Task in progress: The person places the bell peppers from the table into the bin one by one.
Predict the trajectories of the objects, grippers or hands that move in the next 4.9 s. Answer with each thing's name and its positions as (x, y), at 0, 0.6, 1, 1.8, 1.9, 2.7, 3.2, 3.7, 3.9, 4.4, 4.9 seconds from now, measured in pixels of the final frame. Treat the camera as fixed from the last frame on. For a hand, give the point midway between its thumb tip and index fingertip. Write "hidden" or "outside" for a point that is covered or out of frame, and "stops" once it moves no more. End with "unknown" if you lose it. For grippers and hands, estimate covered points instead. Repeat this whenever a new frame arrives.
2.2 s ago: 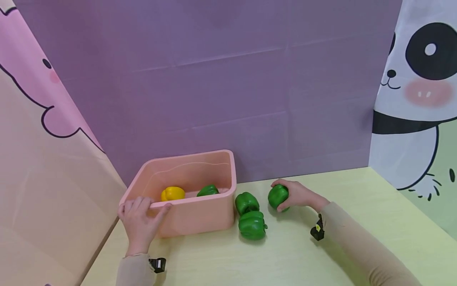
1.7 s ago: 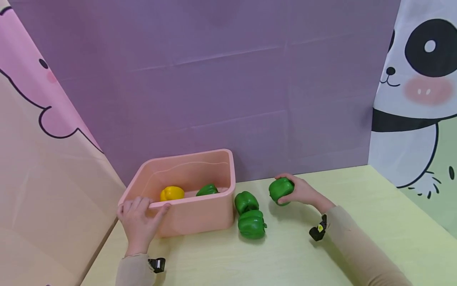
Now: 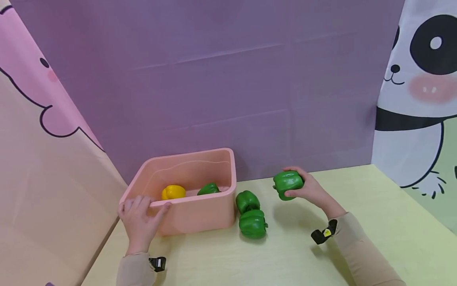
green bell pepper: (288, 185) (292, 186) (294, 186) (294, 187) (294, 187) (293, 187) (289, 184) (283, 181) (280, 180) (276, 174) (272, 168)
right hand: (276, 180) (279, 181) (281, 181) (282, 182) (282, 182) (280, 182) (277, 180) (271, 177) (268, 175) (263, 169) (259, 164)

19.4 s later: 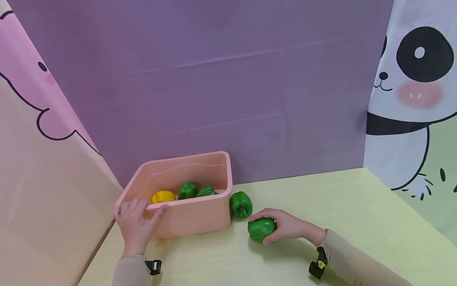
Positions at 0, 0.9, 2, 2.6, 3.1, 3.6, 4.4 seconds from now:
green bell pepper: (261, 230) (265, 226) (259, 221) (259, 220) (254, 214) (253, 207) (248, 193)
right hand: (249, 228) (253, 225) (247, 220) (246, 219) (243, 214) (240, 207) (236, 193)

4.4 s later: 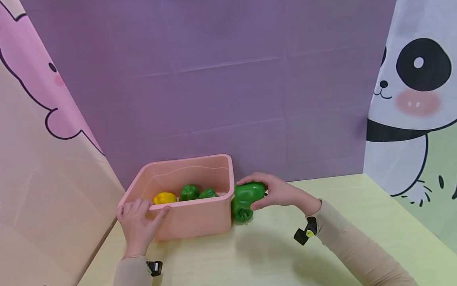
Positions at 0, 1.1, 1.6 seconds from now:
green bell pepper: (250, 195) (232, 170) (223, 169)
right hand: (238, 195) (220, 171) (210, 170)

